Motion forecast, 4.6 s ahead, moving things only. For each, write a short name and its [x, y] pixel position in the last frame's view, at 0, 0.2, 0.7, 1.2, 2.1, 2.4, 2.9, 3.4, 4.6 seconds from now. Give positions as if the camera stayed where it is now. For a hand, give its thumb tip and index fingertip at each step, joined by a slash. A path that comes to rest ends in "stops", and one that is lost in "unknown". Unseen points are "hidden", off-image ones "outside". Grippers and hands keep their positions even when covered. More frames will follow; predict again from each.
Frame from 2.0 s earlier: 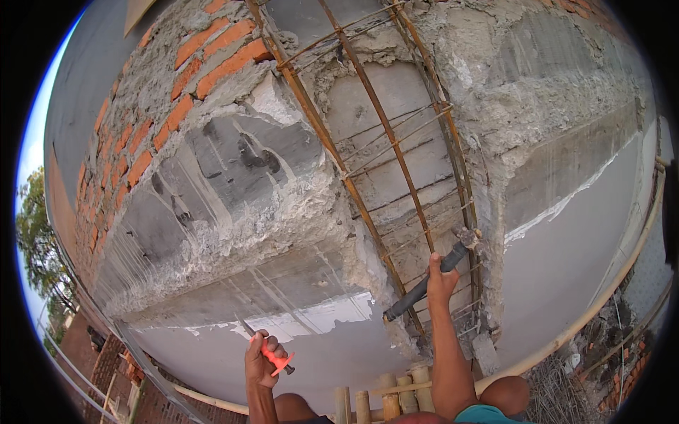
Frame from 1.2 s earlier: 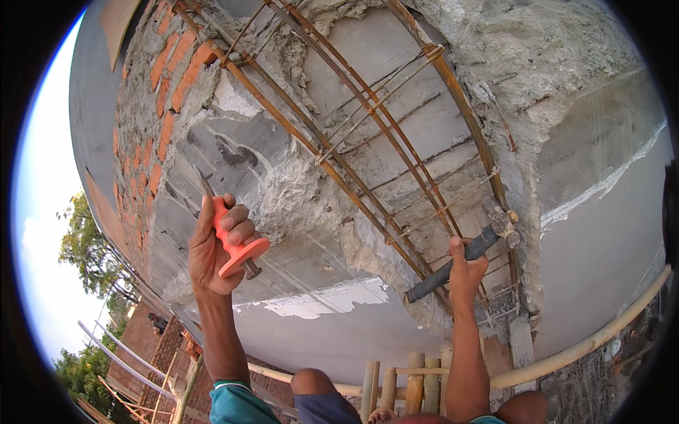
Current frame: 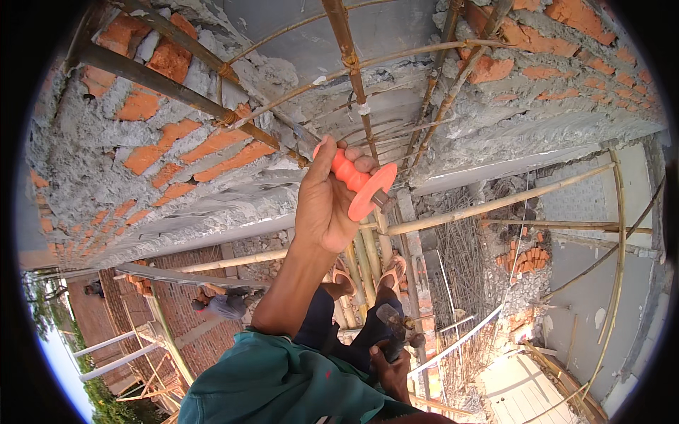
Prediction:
steel chisel with orange hand guard: [343, 166] [337, 174] [333, 169] [318, 166] [324, 160] [323, 162] [322, 157] [320, 162] [353, 145]
hammer with black wrapped handle: [397, 339] [402, 334] [476, 349] [385, 251] [373, 253] [435, 340] [379, 245] [446, 253] [469, 299]
left hand: [322, 137]/[335, 151] [316, 142]/[329, 156] [308, 132]/[320, 148] [295, 131]/[303, 139] [303, 133]/[308, 139] [300, 134]/[306, 137] [298, 134]/[306, 134] [298, 137]/[307, 140] [322, 118]/[336, 125]
right hand: [371, 347]/[373, 350] [380, 349]/[383, 353] [425, 356]/[414, 305] [367, 280]/[373, 282] [343, 278]/[361, 275] [401, 321]/[386, 301] [354, 263]/[371, 275] [386, 262]/[402, 280] [433, 314]/[435, 304]

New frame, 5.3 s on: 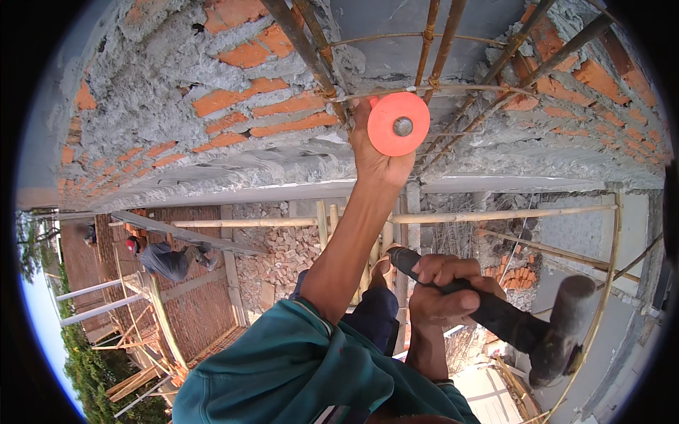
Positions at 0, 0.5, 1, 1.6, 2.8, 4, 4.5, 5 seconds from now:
steel chisel with orange hand guard: [388, 114] [389, 116] [386, 114] [397, 177] [361, 149] [388, 117] [397, 134] [379, 156]
hammer with black wrapped handle: [501, 316] [434, 202] [453, 219] [457, 263] [416, 260] [473, 298] [458, 264] [458, 295]
left hand: [355, 97]/[371, 96] [353, 102]/[369, 103] [349, 90]/[371, 91] [406, 155]/[408, 163] [355, 114]/[362, 122] [361, 87]/[380, 91] [384, 114]/[397, 124] [369, 138]/[382, 147]
right hand: [461, 309]/[471, 280] [405, 210]/[407, 218] [419, 229]/[432, 224] [430, 271]/[425, 288] [393, 263]/[388, 268] [447, 280]/[423, 255] [445, 269]/[422, 270] [433, 309]/[421, 278]

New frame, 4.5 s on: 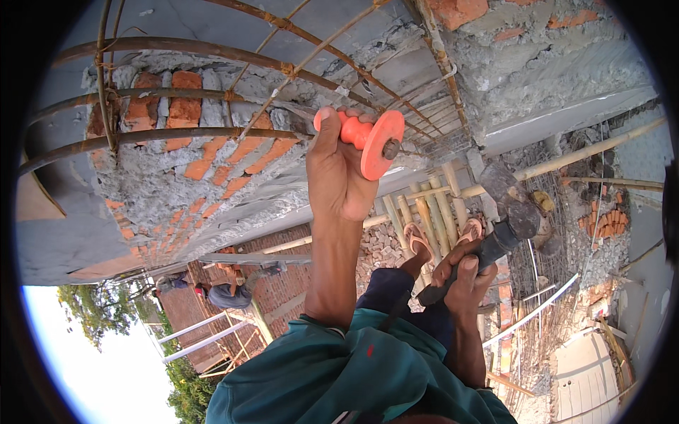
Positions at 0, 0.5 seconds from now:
steel chisel with orange hand guard: [346, 126] [315, 163]
hammer with black wrapped handle: [491, 246] [486, 289]
left hand: [320, 114]/[340, 116] [299, 151]/[315, 153]
right hand: [469, 257]/[452, 260] [444, 313]/[444, 272]

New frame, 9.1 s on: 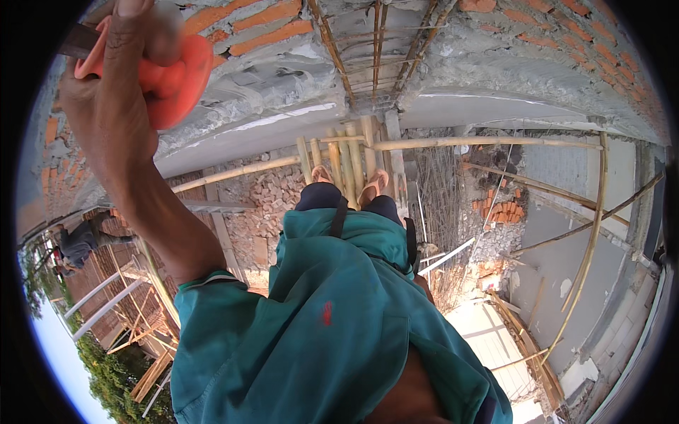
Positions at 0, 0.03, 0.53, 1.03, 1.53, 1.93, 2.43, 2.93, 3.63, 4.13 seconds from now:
steel chisel with orange hand guard: [133, 70] [155, 91] [296, 184] [388, 179] [406, 202] [392, 230] [371, 193] [362, 166] [388, 149] [380, 138]
hammer with black wrapped handle: hidden hidden [446, 220] [400, 194] [406, 217] [392, 239] [375, 200] [370, 170] [394, 152] [387, 140]
left hand: [145, 6]/[154, 12] [157, 38]/[174, 36] [289, 166]/[298, 171] [406, 177]/[394, 171] [337, 47]/[336, 31] [366, 50]/[354, 51] [364, 50]/[349, 43] [369, 154]/[364, 157] [398, 139]/[397, 147] [387, 131]/[392, 136]
right hand: [405, 274]/[404, 277] [405, 274]/[404, 276] [441, 204]/[438, 207] [391, 187]/[387, 177] [412, 200]/[407, 194] [399, 230]/[393, 228] [374, 191]/[371, 189] [356, 172]/[361, 170] [385, 155]/[393, 149] [379, 152]/[386, 141]

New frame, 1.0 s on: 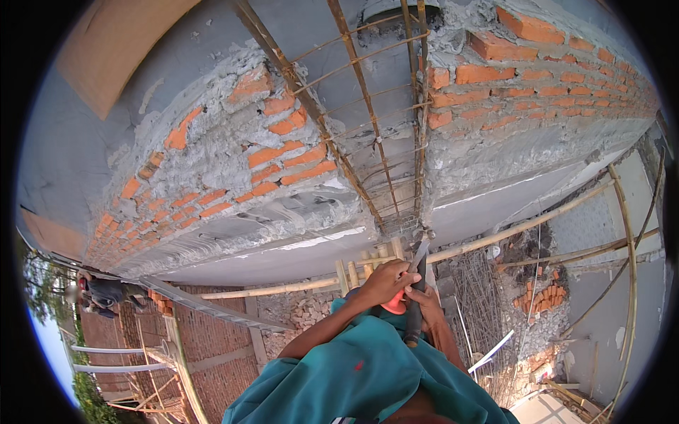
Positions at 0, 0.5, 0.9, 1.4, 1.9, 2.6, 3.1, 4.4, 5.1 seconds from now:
steel chisel with orange hand guard: [404, 281] [426, 302] [419, 331] [399, 302] [390, 281] [415, 266] [407, 257] [382, 239] [377, 266]
hammer with black wrapped handle: [416, 291] [427, 314] [419, 338] [402, 308] [398, 284] [421, 267] [414, 257] [387, 241] [386, 262]
left hand: [418, 276]/[409, 274] [350, 182]/[349, 171] [375, 181]/[368, 183] [372, 182]/[364, 177] [395, 269]/[392, 274] [423, 255]/[424, 263] [413, 250]/[418, 254] [390, 244]/[388, 237] [385, 269]/[385, 262]
right hand: [406, 286]/[404, 280] [432, 299]/[428, 295] [425, 329]/[420, 329] [401, 300]/[400, 300] [385, 286]/[390, 285] [412, 272]/[419, 265] [407, 270]/[413, 259] [441, 255]/[440, 252] [431, 256]/[431, 255]

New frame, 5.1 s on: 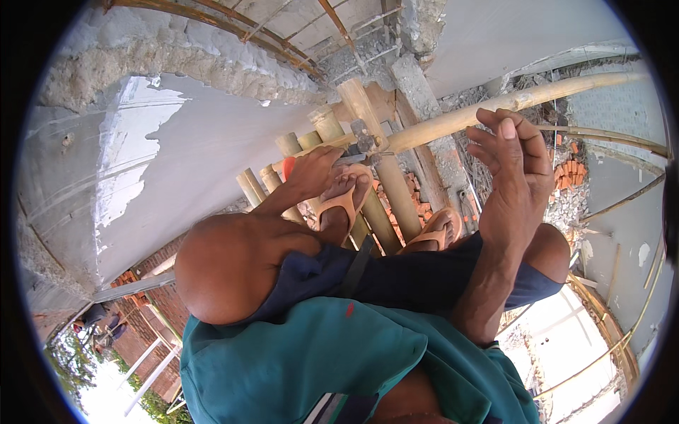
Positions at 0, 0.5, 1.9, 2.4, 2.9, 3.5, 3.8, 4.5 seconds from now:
steel chisel with orange hand guard: [318, 164] [381, 149] [315, 211] [327, 214] [326, 216] [309, 187] [257, 204] [294, 164]
hammer with black wrapped handle: [339, 148] [404, 151] [330, 208] [336, 210] [343, 215] [345, 144] [377, 122] [345, 159]
left hand: [340, 169]/[337, 150] [398, 128]/[413, 136] [330, 206]/[333, 196] [334, 197]/[339, 194] [324, 191]/[344, 182] [297, 157]/[319, 158] [245, 171]/[254, 182] [299, 149]/[296, 139]
right hand: [506, 127]/[492, 119] [369, 165]/[396, 137] [377, 84]/[371, 60] [391, 96]/[383, 84] [395, 154]/[398, 142] [365, 165]/[358, 145] [390, 141]/[389, 121] [376, 147]/[357, 134]

